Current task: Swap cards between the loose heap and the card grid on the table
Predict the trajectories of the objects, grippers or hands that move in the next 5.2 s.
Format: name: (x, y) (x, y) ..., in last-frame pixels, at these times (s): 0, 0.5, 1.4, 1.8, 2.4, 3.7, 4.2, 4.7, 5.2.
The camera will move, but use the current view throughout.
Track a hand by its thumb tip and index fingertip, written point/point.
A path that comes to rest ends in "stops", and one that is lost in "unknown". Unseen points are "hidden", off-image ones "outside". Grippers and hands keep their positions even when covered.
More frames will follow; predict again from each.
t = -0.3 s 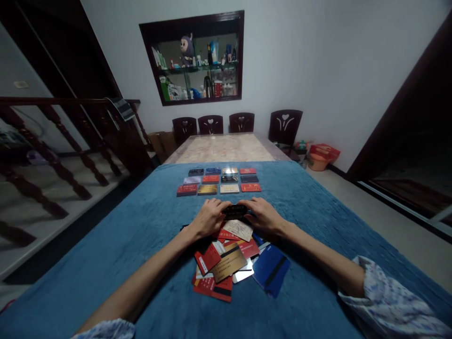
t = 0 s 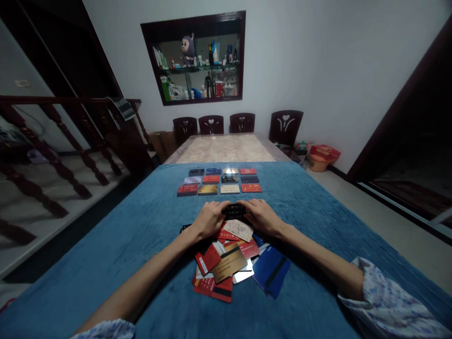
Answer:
black card with white text: (234, 211) (235, 208) (233, 209) (233, 210) (223, 204) (196, 175) (194, 170) stops
left hand: (221, 216)/(231, 206) (222, 217)/(230, 202) (224, 219)/(227, 204) (223, 220)/(226, 207) (215, 213)/(219, 202) (193, 183)/(194, 178) (190, 177)/(192, 172) (192, 176)/(194, 172) (192, 177)/(194, 176)
right hand: (246, 215)/(236, 204) (246, 215)/(237, 200) (244, 218)/(239, 204) (243, 220)/(238, 206) (235, 213)/(230, 202) (206, 183)/(206, 176) (204, 176)/(204, 171) stops

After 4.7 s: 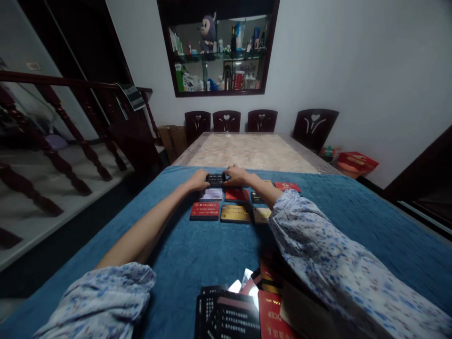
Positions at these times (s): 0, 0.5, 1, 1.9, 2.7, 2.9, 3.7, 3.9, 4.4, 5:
black card with white text: (215, 179) (216, 179) (215, 180) (214, 179) (222, 187) stops
left hand: (208, 185)/(210, 179) (208, 185)/(210, 183) (206, 186)/(209, 185) (204, 184)/(210, 176) (212, 182)/(213, 185) (215, 189)/(218, 192) (243, 226)/(250, 228) (251, 237)/(260, 240) (287, 304)/(295, 302) (288, 326)/(297, 315)
right hand: (224, 185)/(223, 178) (224, 186)/(224, 180) (224, 189)/(221, 179) (224, 188)/(222, 177) (239, 184)/(241, 186) (249, 188)/(247, 191) (292, 232)/(289, 235) (302, 248)/(299, 251) (308, 282)/(303, 281) (316, 320)/(304, 305)

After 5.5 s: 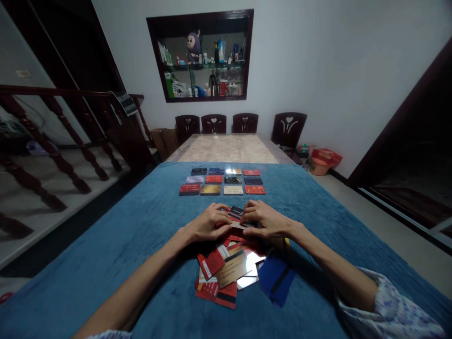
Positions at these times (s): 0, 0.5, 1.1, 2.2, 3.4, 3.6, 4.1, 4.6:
beige card with red back: (239, 228) (237, 219) (236, 217) (241, 209) (234, 213) (234, 212) (234, 210) (234, 207)
left hand: (231, 227)/(236, 229) (226, 217)/(232, 218) (223, 216)/(229, 215) (224, 212)/(230, 211) (221, 217)/(229, 210) (221, 218)/(228, 208) (220, 215)/(228, 203) (223, 216)/(227, 204)
right hand: (242, 234)/(240, 229) (249, 225)/(243, 227) (250, 222)/(246, 223) (245, 206)/(241, 205) (243, 214)/(237, 205) (244, 216)/(236, 205) (246, 219)/(238, 201) (244, 213)/(240, 203)

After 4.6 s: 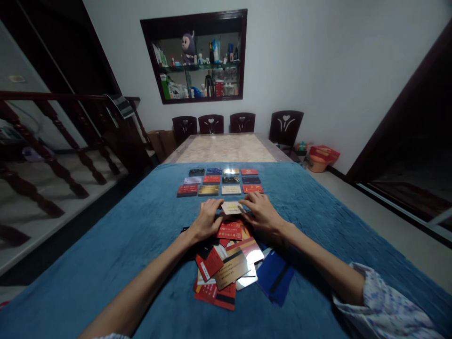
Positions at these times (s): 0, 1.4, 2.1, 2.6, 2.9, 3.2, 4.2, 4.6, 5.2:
beige card with red back: (232, 207) (234, 211) (235, 206) (232, 192) (230, 188) stops
left hand: (221, 216)/(225, 204) (231, 218)/(225, 216) (227, 215)/(227, 208) (224, 200)/(227, 193) (223, 195)/(225, 189) (222, 195)/(224, 190) (220, 196)/(221, 194) (221, 195)/(221, 193) (225, 195)/(228, 188)
right hand: (242, 213)/(238, 203) (247, 212)/(235, 205) (246, 210)/(240, 205) (243, 200)/(239, 193) (241, 194)/(240, 190) stops

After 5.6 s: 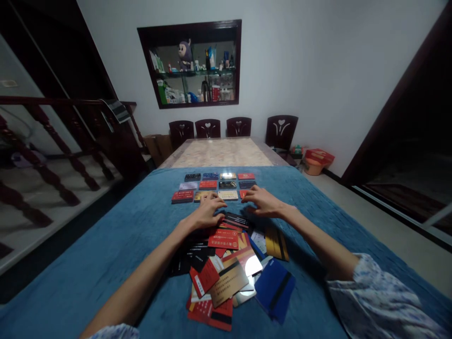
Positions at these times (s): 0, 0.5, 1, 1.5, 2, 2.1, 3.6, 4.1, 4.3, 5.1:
black card with white text: (237, 220) (237, 220) (236, 221) (237, 219) (234, 215) (234, 213) (233, 208) stops
left hand: (223, 216)/(228, 209) (226, 222)/(234, 219) (227, 223)/(234, 219) (226, 220)/(233, 217) (221, 213)/(229, 211) (221, 212)/(228, 210) (219, 209)/(223, 205) (220, 208)/(223, 203) (221, 211)/(224, 202) (219, 215)/(226, 200)
right hand: (248, 211)/(241, 204) (250, 232)/(242, 218) (251, 232)/(241, 222) (247, 225)/(242, 222) (246, 213)/(241, 214) (246, 211)/(240, 212) (245, 214)/(237, 203) (246, 212)/(239, 201) (246, 211)/(238, 200) (242, 214)/(235, 199)

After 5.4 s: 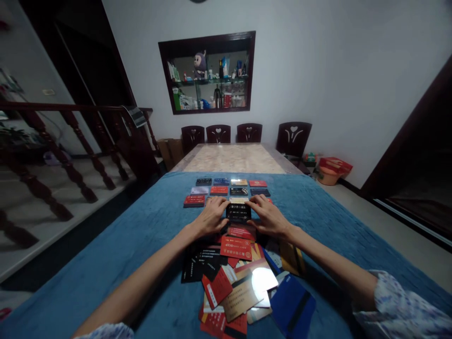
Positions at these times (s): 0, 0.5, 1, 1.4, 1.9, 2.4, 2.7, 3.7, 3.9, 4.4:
black card with white text: (239, 212) (226, 203) (214, 192) (209, 186) (206, 182) stops
left hand: (225, 220)/(233, 205) (214, 211)/(221, 200) (203, 199)/(208, 189) (201, 192)/(205, 184) (197, 187)/(202, 180) (196, 185)/(201, 181) (196, 185)/(201, 182) (197, 186)/(200, 185) (196, 186)/(200, 183) (194, 180)/(197, 179)
right hand: (250, 220)/(243, 205) (236, 212)/(230, 200) (222, 200)/(220, 191) (216, 192)/(216, 185) (212, 187)/(212, 181) (211, 185)/(210, 179) (210, 185)/(210, 180) (213, 186)/(211, 183) (213, 187)/(210, 181) (213, 182)/(211, 178)

